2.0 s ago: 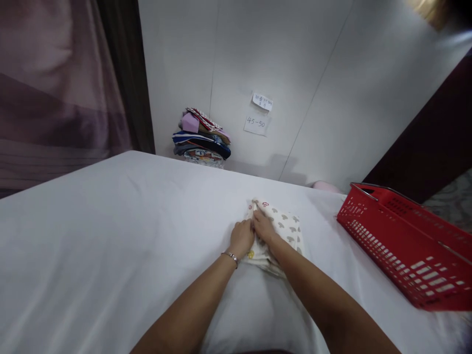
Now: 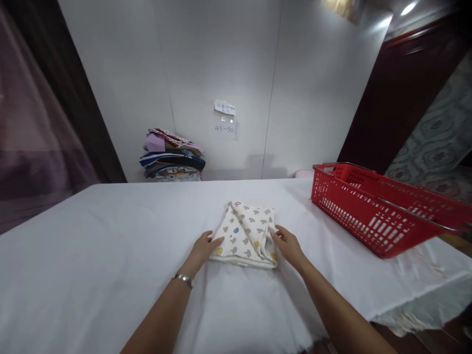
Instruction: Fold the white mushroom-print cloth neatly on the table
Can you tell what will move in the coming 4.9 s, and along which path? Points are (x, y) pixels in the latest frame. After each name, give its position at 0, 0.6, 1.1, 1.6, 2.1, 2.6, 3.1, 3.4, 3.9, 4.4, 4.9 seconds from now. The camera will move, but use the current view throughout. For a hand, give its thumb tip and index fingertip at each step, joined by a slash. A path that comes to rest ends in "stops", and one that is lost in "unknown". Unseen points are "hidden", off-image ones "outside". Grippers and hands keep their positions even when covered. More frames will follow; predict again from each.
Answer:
white mushroom-print cloth: (246, 234) (246, 236) (241, 239) (245, 235) (241, 235) (244, 239) (245, 235) (263, 239) (257, 243) stops
left hand: (221, 237)/(213, 232) (220, 244)/(211, 234) (217, 242)/(211, 236) (216, 245)/(212, 236) (211, 243)/(213, 241) (218, 240)/(215, 237) (217, 242)/(214, 235) (233, 259)/(232, 241) (235, 262)/(238, 247) (235, 260)/(238, 248) (233, 244)/(235, 248)
right hand: (272, 233)/(274, 225) (260, 216)/(264, 214) (240, 212)/(239, 209) (221, 241)/(218, 241) (217, 247)/(214, 249) (243, 234)/(239, 233) (263, 225)/(268, 221) (277, 226)/(286, 215) (232, 213)/(235, 208) (238, 213)/(234, 210) (239, 211)/(237, 210)

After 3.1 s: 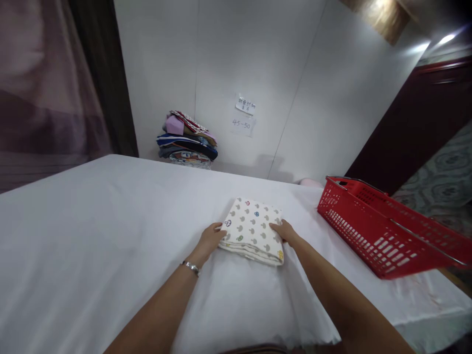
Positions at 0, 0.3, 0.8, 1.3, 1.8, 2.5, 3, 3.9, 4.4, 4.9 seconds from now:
white mushroom-print cloth: (253, 230) (269, 237) (264, 240) (264, 239) (266, 241) (266, 241) (267, 244) (265, 242) (265, 241) (267, 237)
left hand: (227, 231)/(224, 224) (241, 250)/(240, 233) (242, 253)/(246, 240) (243, 251)/(246, 241) (243, 236)/(243, 240) (248, 209)/(245, 212) (249, 211)/(245, 210) (245, 205)/(244, 210) (244, 215)/(243, 207) (245, 214)/(238, 204)
right hand: (271, 224)/(275, 222) (284, 228)/(293, 220) (243, 206)/(245, 203) (248, 208)/(243, 204) (249, 206)/(247, 205) (250, 202)/(247, 206) (266, 205)/(264, 204) (251, 209)/(249, 202) (248, 214)/(246, 205) (248, 237)/(245, 224)

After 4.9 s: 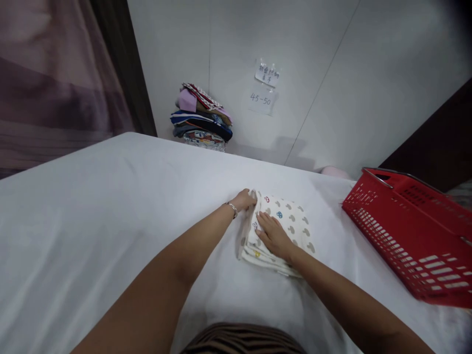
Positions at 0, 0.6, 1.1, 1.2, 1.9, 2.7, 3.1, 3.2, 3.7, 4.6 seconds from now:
white mushroom-print cloth: (279, 232) (282, 235) (282, 236) (282, 236) (281, 236) (278, 236) (278, 236) (277, 234) (274, 238) (271, 237)
left hand: (256, 203)/(250, 191) (257, 211)/(251, 197) (260, 219)/(255, 212) (260, 221)/(255, 213) (255, 231)/(248, 216) (253, 223)/(244, 206) (258, 205)/(245, 195) unknown
right hand: (258, 231)/(255, 215) (256, 262)/(253, 241) (253, 258)/(252, 248) (253, 257)/(252, 248) (248, 256)/(253, 250) (249, 256)/(254, 260) (244, 257)/(250, 254) (244, 253)/(247, 248) (256, 200)/(251, 198) (256, 191)/(253, 188)

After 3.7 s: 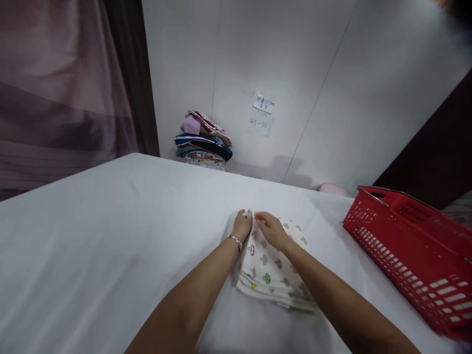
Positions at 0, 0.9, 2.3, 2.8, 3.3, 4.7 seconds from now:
right hand: (258, 221)/(253, 219) (257, 211)/(254, 207) (254, 214)/(248, 210) (252, 227)/(249, 218) (277, 332)/(265, 298) (317, 298)/(307, 290)

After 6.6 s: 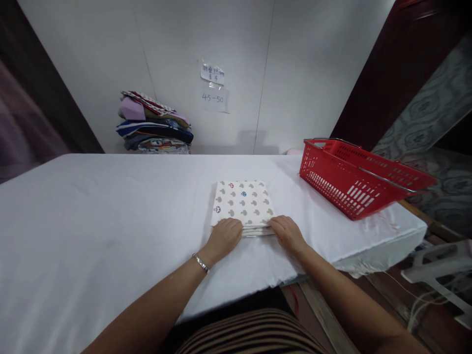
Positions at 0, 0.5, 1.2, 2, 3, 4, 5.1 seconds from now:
white mushroom-print cloth: (243, 207) (244, 206) (244, 207) (244, 207) (246, 211) (255, 206) (257, 207)
left hand: (240, 229)/(240, 232) (235, 229)/(238, 228) (236, 233)/(238, 230) (232, 232)/(233, 231) (218, 212)/(215, 207) (216, 195)/(217, 193) (220, 195)/(219, 196)
right hand: (273, 227)/(266, 225) (274, 227)/(266, 225) (273, 232)/(266, 225) (275, 229)/(267, 226) (265, 202)/(273, 198) (235, 204)/(235, 195) (228, 193)/(224, 194)

